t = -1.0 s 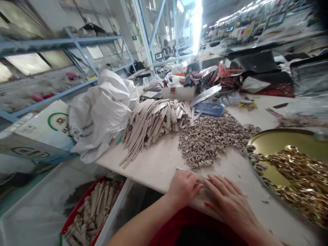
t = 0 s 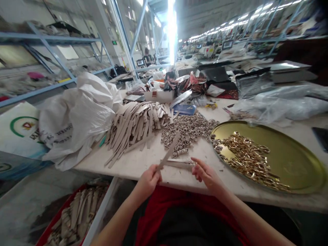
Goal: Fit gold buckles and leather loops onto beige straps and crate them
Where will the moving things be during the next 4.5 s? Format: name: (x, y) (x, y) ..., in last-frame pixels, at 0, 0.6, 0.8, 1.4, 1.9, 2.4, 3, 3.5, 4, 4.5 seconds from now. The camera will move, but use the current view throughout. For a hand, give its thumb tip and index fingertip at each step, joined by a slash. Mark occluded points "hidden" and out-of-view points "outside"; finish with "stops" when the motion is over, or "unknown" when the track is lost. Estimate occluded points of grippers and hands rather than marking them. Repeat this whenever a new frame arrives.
beige leather strap: (168, 153) (182, 170) (182, 169) (191, 171) (181, 180) (191, 195) (193, 176) (193, 179) (190, 181) (190, 164)
small beige leather loop: hidden hidden hidden (206, 136) (203, 150) (193, 172) (199, 172) (189, 180) (185, 184) (188, 166)
gold buckle: hidden hidden hidden hidden hidden hidden hidden hidden (234, 142) (199, 167)
left hand: (159, 172)/(162, 171) (183, 177)/(187, 176) (183, 177)/(187, 175) (188, 185)/(197, 178) (170, 169)/(167, 170) (192, 176)/(191, 177) (196, 181)/(195, 185) (194, 181)/(195, 184) (192, 184)/(190, 191) (197, 165)/(196, 167)
right hand: (196, 165)/(191, 162) (208, 139)/(210, 139) (209, 138)/(210, 139) (208, 138)/(207, 139) (203, 152)/(204, 154) (195, 173)/(192, 168) (199, 173)/(197, 172) (208, 172)/(205, 168) (232, 148)/(232, 149) (200, 165)/(198, 165)

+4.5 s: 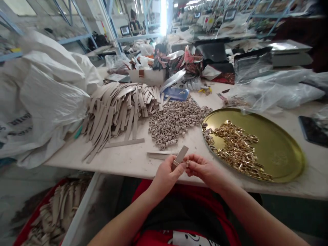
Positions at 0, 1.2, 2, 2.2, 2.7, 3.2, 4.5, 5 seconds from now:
beige leather strap: (177, 161) (181, 186) (182, 189) (179, 177) (173, 157) (176, 174) (174, 182) (177, 181)
small beige leather loop: (175, 163) (176, 190) hidden hidden hidden hidden hidden hidden
gold buckle: (187, 163) (180, 189) (178, 190) (174, 175) hidden hidden (184, 184) (192, 176)
small beige leather loop: hidden hidden hidden hidden (192, 125) (185, 168) (182, 182) (183, 179)
left hand: (184, 162)/(183, 163) (182, 192)/(183, 192) (183, 193)/(179, 200) (183, 180)/(175, 183) (177, 157)/(177, 163) (180, 175)/(179, 184) (180, 183)/(176, 176) (184, 183)/(183, 181)
right hand: (187, 162)/(186, 160) (184, 191)/(184, 184) (185, 191)/(187, 192) (182, 181)/(185, 185) (192, 127)/(191, 128) (186, 168)/(188, 168) (184, 182)/(181, 185) (186, 175)/(191, 174)

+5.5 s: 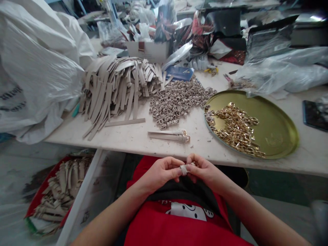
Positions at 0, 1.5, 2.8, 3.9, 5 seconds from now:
beige leather strap: (179, 169) (167, 139) stops
beige leather strap: (126, 122) (126, 122) (160, 165) (167, 163) (177, 164)
gold buckle: (193, 165) (182, 134) (186, 137) stops
small beige leather loop: (184, 169) (177, 136) (181, 134) stops
small beige leather loop: hidden hidden hidden (194, 128) (185, 161)
left hand: (187, 172)/(185, 169) (155, 124)/(155, 122) (170, 152)/(169, 152) (174, 156)/(179, 149) (178, 165)/(177, 173)
right hand: (186, 167)/(190, 167) (179, 133)/(178, 129) (194, 110)/(190, 105) (196, 130)/(195, 130) (185, 164)/(180, 158)

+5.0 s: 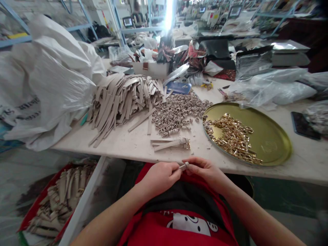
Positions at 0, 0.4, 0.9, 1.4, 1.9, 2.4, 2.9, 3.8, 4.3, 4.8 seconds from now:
beige leather strap: (179, 169) (190, 151) (185, 141) (185, 154) (189, 170) (187, 158) (182, 143) (182, 167) (184, 175) (183, 167)
small beige leather loop: (187, 165) (187, 156) (180, 147) (179, 159) (181, 172) (181, 164) (178, 150) hidden hidden hidden
gold buckle: hidden hidden hidden hidden (224, 130) (221, 128) (188, 148) (192, 161) (183, 175) (180, 169)
left hand: (181, 169)/(180, 178) (185, 157)/(185, 147) (184, 147)/(184, 154) (184, 159)/(184, 166) (187, 173)/(188, 178) (190, 162)/(188, 168) (189, 149)/(185, 153) (180, 172)/(178, 180) (185, 176)/(181, 182) (183, 171)/(181, 178)
right hand: (188, 168)/(183, 163) (189, 156)/(185, 154) (219, 122)/(217, 120) (225, 122)/(223, 124) (224, 135)/(225, 133) (219, 129)/(218, 131) (188, 151)/(187, 147) (194, 162)/(191, 159) (186, 170)/(185, 175) (185, 169)/(187, 173)

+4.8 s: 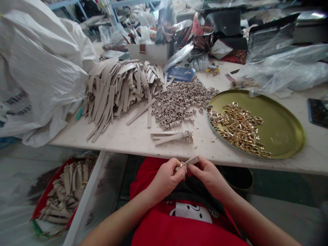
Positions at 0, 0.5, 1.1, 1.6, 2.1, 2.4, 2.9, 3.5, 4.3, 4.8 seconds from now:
beige leather strap: (186, 164) (188, 152) (181, 141) (179, 144) (175, 135) (177, 147) (182, 165) (179, 158) (185, 165) (188, 175)
gold buckle: (182, 165) (183, 152) hidden hidden hidden hidden hidden (188, 160) (199, 163) (201, 169)
small beige leather loop: hidden hidden hidden (194, 104) (188, 129) (189, 144) (187, 164) (187, 157) (189, 164) (192, 175)
left hand: (186, 167)/(183, 174) (192, 155)/(183, 160) (184, 142)/(181, 148) (179, 145)/(177, 151) (177, 137)/(178, 141) (178, 150)/(179, 153) (183, 165)/(184, 169) (184, 159)/(180, 153) (192, 168)/(192, 167) (195, 176)/(194, 176)
right hand: (187, 166)/(189, 169) (192, 154)/(193, 158) (202, 109)/(202, 110) (195, 108)/(194, 109) (187, 129)/(190, 133) (191, 141)/(190, 146) (190, 162)/(188, 158) (189, 156)/(184, 158) (192, 161)/(192, 164) (195, 167)/(195, 170)

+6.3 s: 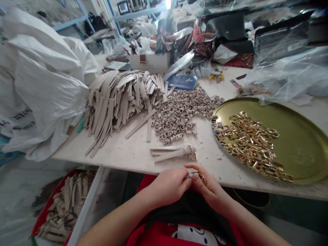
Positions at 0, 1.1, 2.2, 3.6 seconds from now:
beige leather strap: (188, 176) (169, 170) stops
beige leather strap: (140, 124) (158, 164) (178, 186) (192, 186)
gold buckle: (202, 178) (193, 164) stops
small beige leather loop: (194, 174) (187, 165) stops
small beige leather loop: hidden hidden (199, 161) (196, 190)
left hand: (190, 180)/(186, 186) (159, 165)/(165, 157) (187, 178)/(187, 181) (192, 197)/(193, 182)
right hand: (192, 176)/(185, 168) (208, 152)/(205, 143) (199, 160)/(202, 164) (200, 196)/(197, 188)

